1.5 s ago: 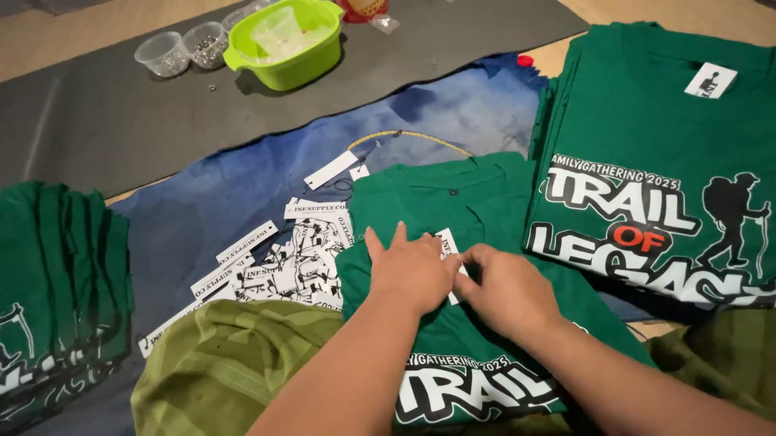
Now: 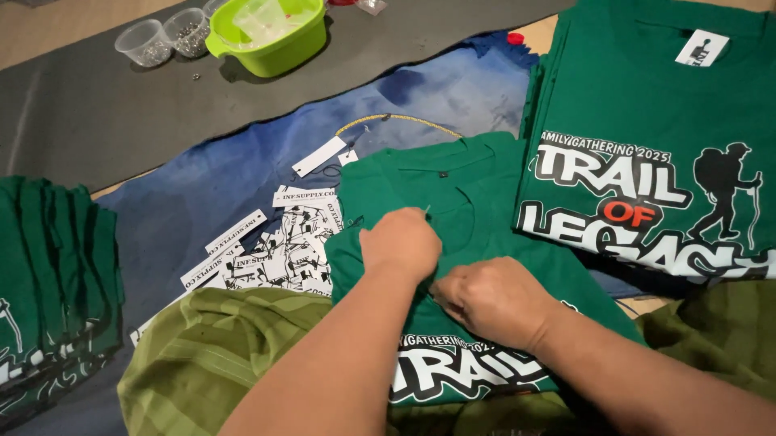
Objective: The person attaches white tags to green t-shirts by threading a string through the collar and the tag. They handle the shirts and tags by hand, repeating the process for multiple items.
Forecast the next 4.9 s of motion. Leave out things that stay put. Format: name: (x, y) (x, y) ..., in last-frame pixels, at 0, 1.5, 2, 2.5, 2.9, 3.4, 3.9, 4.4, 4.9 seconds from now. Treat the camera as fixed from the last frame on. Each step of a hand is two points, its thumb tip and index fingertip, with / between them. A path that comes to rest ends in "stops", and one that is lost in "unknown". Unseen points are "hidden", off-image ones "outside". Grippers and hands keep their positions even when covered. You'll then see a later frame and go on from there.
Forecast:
green printed t-shirt: (467, 321) (467, 321) (467, 321) (467, 321) (467, 321) (467, 321) (472, 303) (465, 302) (459, 298)
white paper hang tag: hidden (441, 263) (436, 243) (418, 237) (435, 245) (447, 237) (446, 236) (441, 237) (438, 231)
left hand: (414, 236)/(422, 228) (403, 265)/(419, 244) (416, 267)/(412, 256) (416, 262)/(420, 271) (416, 260)/(417, 268) (384, 261)/(391, 227) (397, 265)/(375, 215) (370, 274)/(363, 236) (365, 231)/(350, 216)
right hand: (444, 298)/(460, 305) (453, 259)/(431, 242) (445, 249)/(434, 228) (434, 256)/(424, 229) (452, 242)/(437, 239) (480, 237)/(460, 243) (488, 224)/(465, 175) (499, 236)/(474, 202) (487, 226)/(467, 202)

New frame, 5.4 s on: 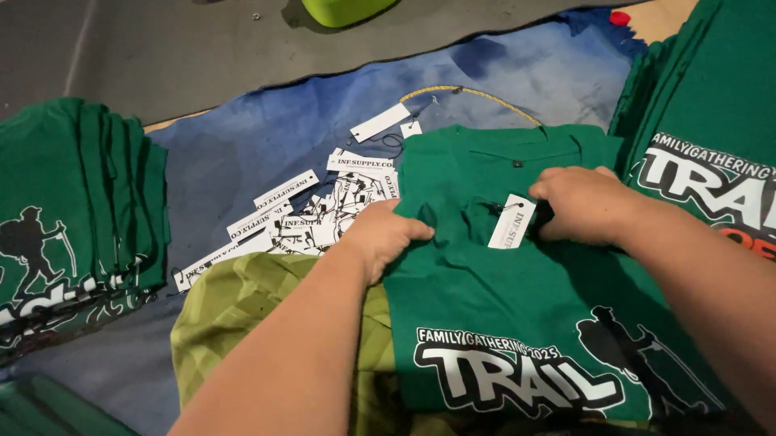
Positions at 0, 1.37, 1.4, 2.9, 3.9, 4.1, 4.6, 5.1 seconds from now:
green printed t-shirt: (533, 309) (509, 284) (508, 278) (514, 272) (514, 269) (519, 267) (567, 246) outside
white paper hang tag: (512, 223) (500, 199) (494, 193) (478, 189) (467, 183) (468, 180) (507, 145) outside
left hand: (439, 238)/(429, 217) (385, 201)/(384, 177) (383, 199)/(379, 174) (403, 215)/(398, 194) (413, 221)/(408, 222) (427, 245)/(414, 231) (448, 196)/(438, 191) (644, 136)/(649, 105)
right hand: (544, 235)/(531, 208) (576, 218)/(562, 198) (570, 212)/(557, 190) (540, 215)/(544, 196) (549, 239)/(557, 224) (544, 241)/(554, 215) (588, 213)/(603, 179) outside

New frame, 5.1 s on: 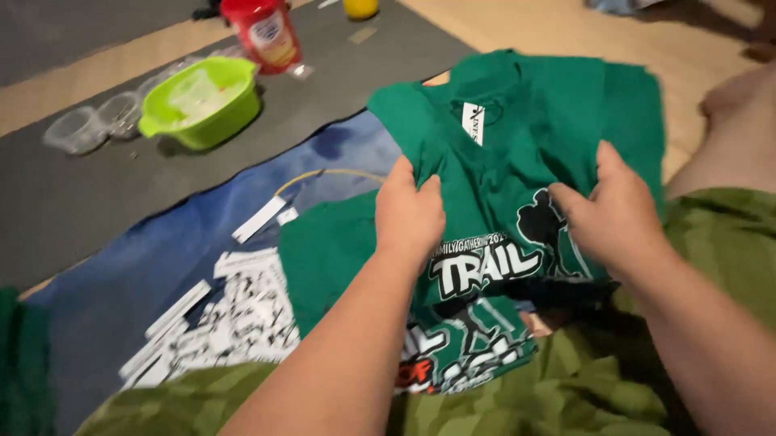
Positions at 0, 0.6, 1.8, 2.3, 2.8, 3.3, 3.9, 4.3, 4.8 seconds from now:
green printed t-shirt: (515, 194) (555, 177) (565, 177) (568, 161) stops
white paper hang tag: (473, 122) (558, 87) stops
green printed t-shirt: (352, 285) (352, 285) (352, 285) (352, 285) (352, 285) (352, 285) (406, 276) (396, 284) (412, 298)
left hand: (431, 186)/(432, 163) (495, 170)/(449, 119) (519, 164)/(515, 132) (475, 290)/(460, 242) (448, 395)/(440, 306) (447, 343)/(432, 312) (385, 346)/(414, 312) (378, 339)/(375, 341) (371, 302)/(371, 300)
right hand: (562, 195)/(573, 165) (639, 195)/(692, 139) (526, 155)/(561, 108) (511, 198)/(531, 148) (463, 374)/(432, 299) (451, 343)/(431, 314) (465, 333)/(428, 314) (457, 326)/(434, 328) (418, 339)/(433, 347)

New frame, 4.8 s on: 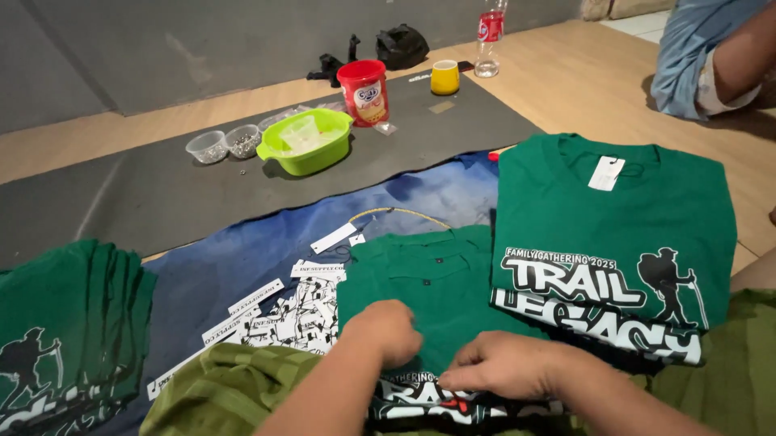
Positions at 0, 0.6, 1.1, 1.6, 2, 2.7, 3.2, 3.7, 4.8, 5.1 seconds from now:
green printed t-shirt: (443, 345) (441, 369) stops
black tag string: hidden hidden (432, 333) (412, 328) (390, 327) (351, 325) stops
white paper hang tag: hidden hidden hidden hidden (270, 281) (400, 313) (428, 320) (441, 351) (482, 327) (493, 321)
left hand: (406, 341)/(404, 339) (454, 355)/(459, 351) (398, 318)/(407, 305) (305, 308)/(310, 316) (272, 286)/(275, 288) (397, 294)/(404, 282) (400, 280)/(404, 278) (412, 309)/(428, 302) (432, 331)/(434, 337) (441, 344)/(441, 356)
right hand: (448, 384)/(460, 397) (464, 396)/(452, 347) (453, 347)/(447, 355) (441, 351)/(447, 364) (365, 288)/(350, 281) (397, 311)/(405, 296) (418, 308)/(413, 301) (427, 331)/(410, 334) (452, 333)/(434, 305) (446, 356)/(426, 332)

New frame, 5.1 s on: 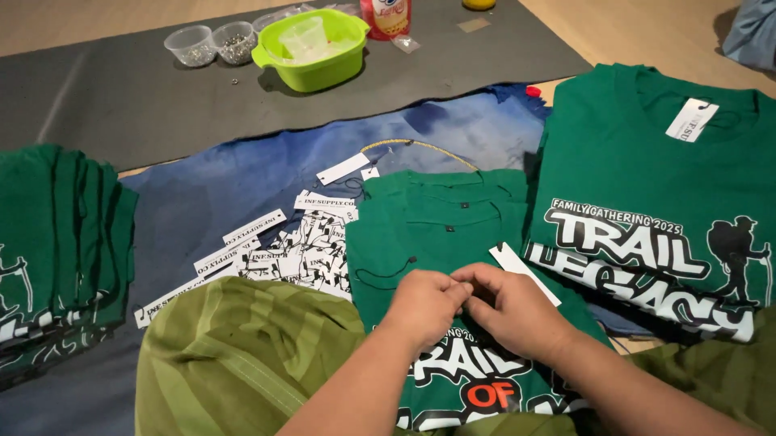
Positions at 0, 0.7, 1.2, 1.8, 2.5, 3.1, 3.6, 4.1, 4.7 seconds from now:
left hand: (467, 293)/(465, 305) (465, 288)/(461, 301) (459, 273)/(461, 293) (440, 227)/(442, 221) (433, 227)/(435, 222) (430, 224)/(433, 223) (430, 225)/(433, 224) stops
right hand: (473, 307)/(453, 281) (468, 306)/(449, 277) (459, 287)/(455, 285) (462, 226)/(463, 223) (452, 229)/(452, 225) stops

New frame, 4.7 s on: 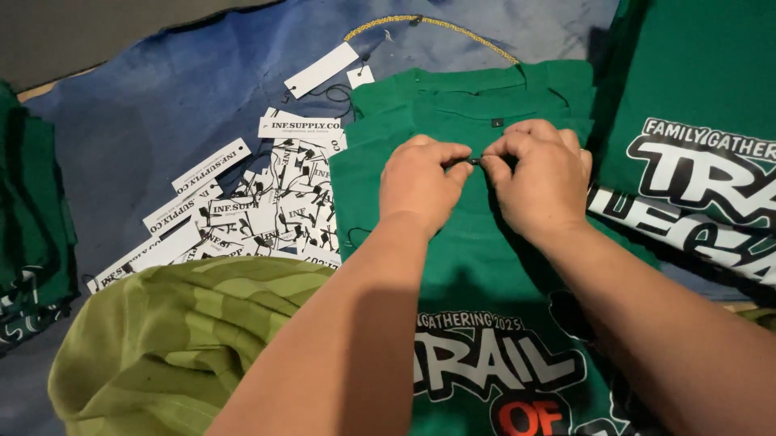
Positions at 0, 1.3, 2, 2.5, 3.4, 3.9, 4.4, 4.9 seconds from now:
left hand: (460, 170)/(465, 158) (457, 167)/(461, 161) (459, 164)/(463, 165) (455, 170)/(458, 172) (452, 164)/(462, 174) (453, 163)/(459, 174) stops

